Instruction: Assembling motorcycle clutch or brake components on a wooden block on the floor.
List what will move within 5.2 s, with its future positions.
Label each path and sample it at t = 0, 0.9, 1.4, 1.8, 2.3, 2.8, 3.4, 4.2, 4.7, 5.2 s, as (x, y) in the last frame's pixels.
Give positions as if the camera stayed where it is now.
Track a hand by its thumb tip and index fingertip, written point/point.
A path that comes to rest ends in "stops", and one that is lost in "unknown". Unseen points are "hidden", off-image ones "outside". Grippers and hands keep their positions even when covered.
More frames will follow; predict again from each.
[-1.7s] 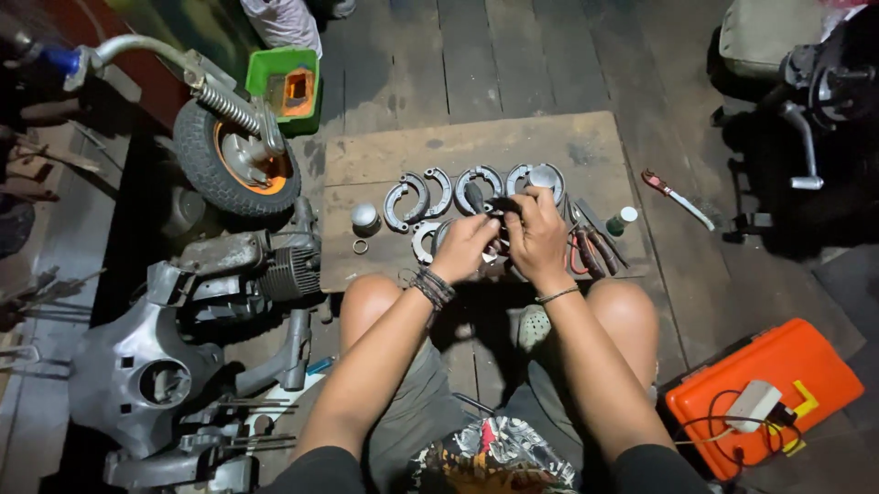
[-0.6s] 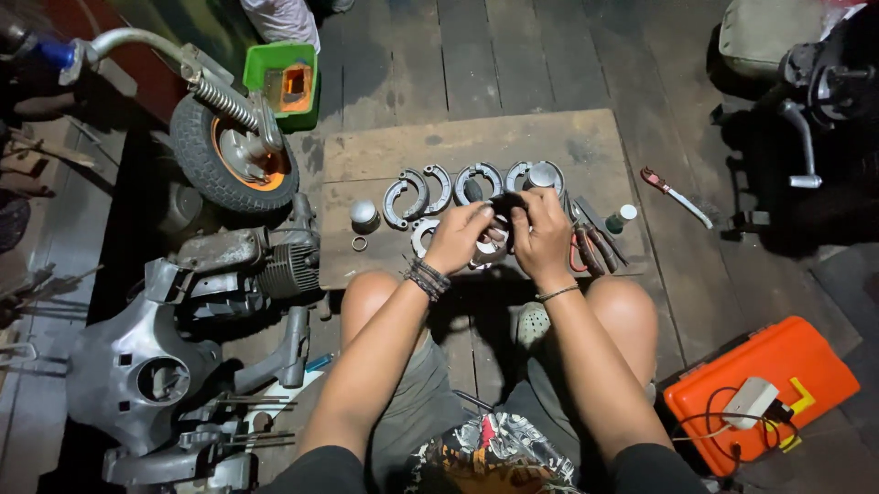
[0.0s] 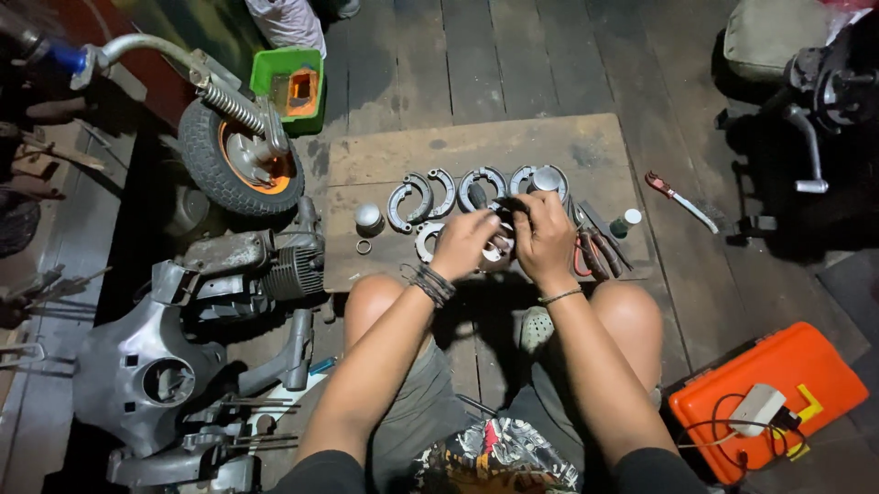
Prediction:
dark ring-shaped clutch plate: (496, 240) (492, 239) (491, 237) (491, 236) (498, 239) (495, 235) (490, 241) (509, 215) (494, 221) (496, 235)
dark sandpaper piece with thin file: (508, 206) (508, 205) (510, 203) (510, 204) (510, 202) (514, 202) (528, 202) (560, 198) (525, 202) (524, 201)
left hand: (500, 219)/(502, 217) (490, 213)/(498, 212) (488, 210)/(498, 211) (485, 210)/(498, 210) (496, 219)/(502, 223) (495, 216)/(503, 221) (485, 210)/(492, 214) (491, 207)/(504, 205) (483, 203)/(492, 216) (497, 222)/(500, 232)
right hand: (519, 211)/(516, 199) (517, 210)/(511, 192) (520, 211)/(513, 187) (519, 211)/(513, 188) (516, 211)/(512, 190) (514, 208)/(514, 193) (512, 215)/(520, 205) (537, 203)/(545, 205) (521, 207)/(527, 202) (522, 208)/(526, 201)

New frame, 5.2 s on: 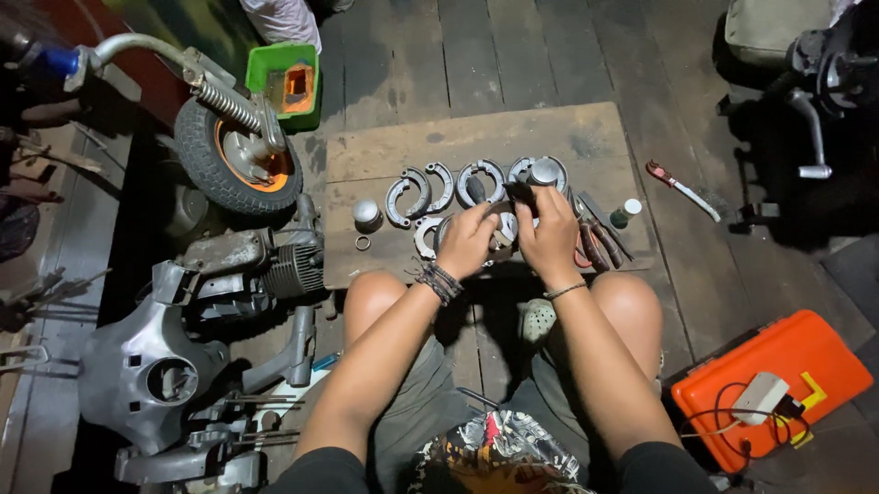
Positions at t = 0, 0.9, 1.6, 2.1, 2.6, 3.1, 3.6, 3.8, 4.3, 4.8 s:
dark ring-shaped clutch plate: (494, 229) (489, 222) (476, 209) (492, 210) (497, 187) (517, 188) (476, 184) (480, 189) (487, 195) (478, 191)
dark sandpaper piece with thin file: (522, 195) (517, 199) (515, 192) (537, 170) (543, 175) (569, 175) (545, 177) (518, 191) stops
left hand: (495, 216)/(498, 226) (480, 208)/(490, 219) (451, 192)/(463, 200) (482, 195)/(491, 207) (510, 222)/(507, 200) (517, 201)/(495, 160) (450, 176)/(460, 165) (458, 180)/(470, 177) (464, 186)/(478, 184) (455, 184)/(472, 176)
right hand: (520, 202)/(524, 195) (520, 205)/(519, 193) (517, 205)/(519, 194) (535, 181)/(538, 169) (530, 186)/(537, 183) (546, 181)/(557, 180) (542, 182)/(542, 178) (526, 198)/(516, 185) (522, 200)/(513, 191) (531, 197)/(522, 186)

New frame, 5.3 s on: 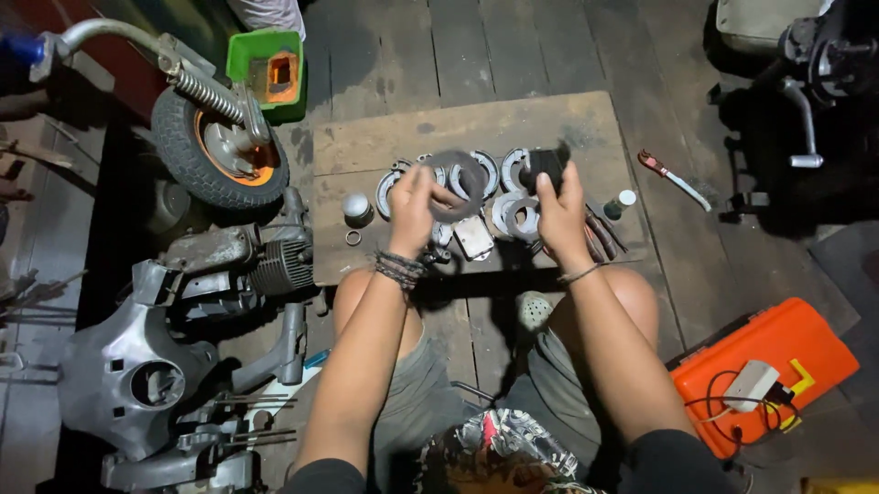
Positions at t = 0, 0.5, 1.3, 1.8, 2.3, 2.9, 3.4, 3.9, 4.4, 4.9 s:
dark ring-shaped clutch plate: (452, 185) (515, 183) (466, 162) (478, 172) (436, 148) (453, 256) (467, 257) stops
dark sandpaper piece with thin file: (547, 166) (554, 170) (514, 173) (507, 173) (525, 174) (497, 226) (514, 247) (517, 228) (509, 230) (548, 214)
left hand: (421, 168)/(440, 167) (514, 202)/(495, 175) (457, 178)/(454, 161) (470, 189)/(469, 166) (427, 167)/(420, 144) (436, 251)/(437, 229) (456, 255)/(443, 235) (463, 245)/(460, 231) (445, 238)/(446, 234) (425, 225)/(467, 222)
right hand: (544, 176)/(548, 162) (540, 177)/(543, 182) (524, 185)/(510, 168) (517, 185)/(503, 171) (535, 186)/(530, 171) (491, 243)/(493, 234) (496, 255)/(506, 254) (507, 233)/(508, 238) (495, 234)/(504, 232) (545, 226)/(549, 219)

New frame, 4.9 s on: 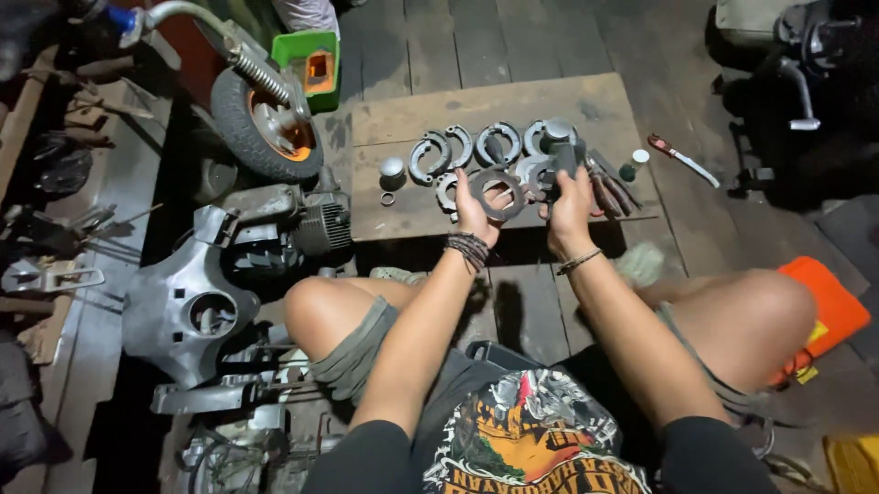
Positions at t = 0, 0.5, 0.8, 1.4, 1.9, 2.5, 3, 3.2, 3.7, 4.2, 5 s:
dark ring-shaped clutch plate: (494, 195) (492, 121) (504, 70) (487, 92) (492, 106) (507, 107) (495, 103) (488, 99) (471, 77) (498, 113) (508, 138)
dark sandpaper piece with thin file: (566, 161) (575, 95) (554, 55) (510, 102) (513, 104) (535, 110) (506, 114) (502, 103) (551, 75) (556, 73) (545, 99)
left hand: (457, 167)/(493, 170) (464, 86)/(502, 86) (464, 27)/(509, 33) (454, 59)/(499, 63) (467, 74)/(503, 83) (485, 71)/(521, 82) (473, 67)/(506, 73) (457, 61)/(495, 69) (431, 40)/(482, 43) (467, 86)/(507, 90) (468, 84)/(514, 114)
right hand: (563, 171)/(566, 167) (567, 121)/(571, 105) (564, 73)/(565, 45) (538, 90)/(524, 88) (535, 95)/(525, 98) (551, 111)/(542, 108) (519, 111)/(514, 105) (522, 100)/(510, 96) (568, 80)/(562, 70) (565, 77)/(561, 66) (531, 121)/(537, 114)

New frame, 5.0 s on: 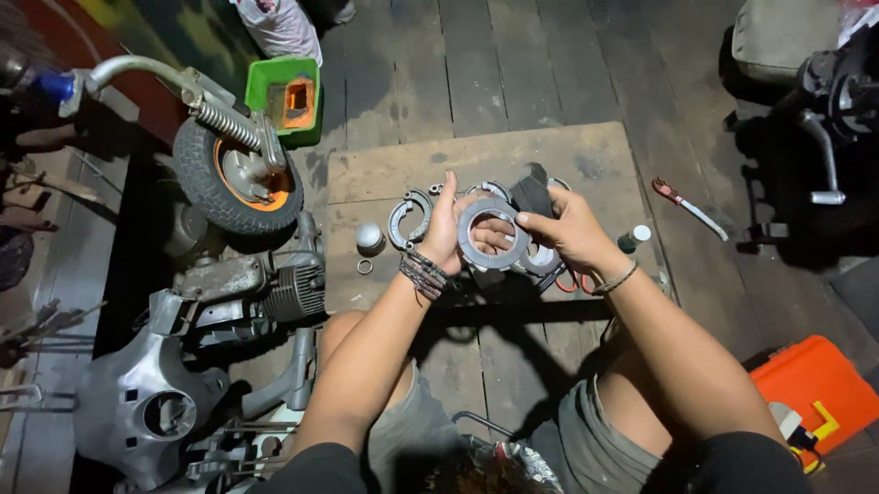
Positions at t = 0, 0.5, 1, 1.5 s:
dark ring-shaped clutch plate: (492, 233) (500, 198) (476, 190) (479, 197)
dark sandpaper piece with thin file: (533, 193) (559, 182) (521, 193) (508, 203)
left hand: (447, 174)/(499, 202) (462, 186)/(483, 170) (437, 175)/(465, 168) (443, 180)/(491, 183)
right hand: (517, 218)/(524, 208) (530, 191)/(541, 192) (531, 206)/(530, 192) (525, 211)/(512, 196)

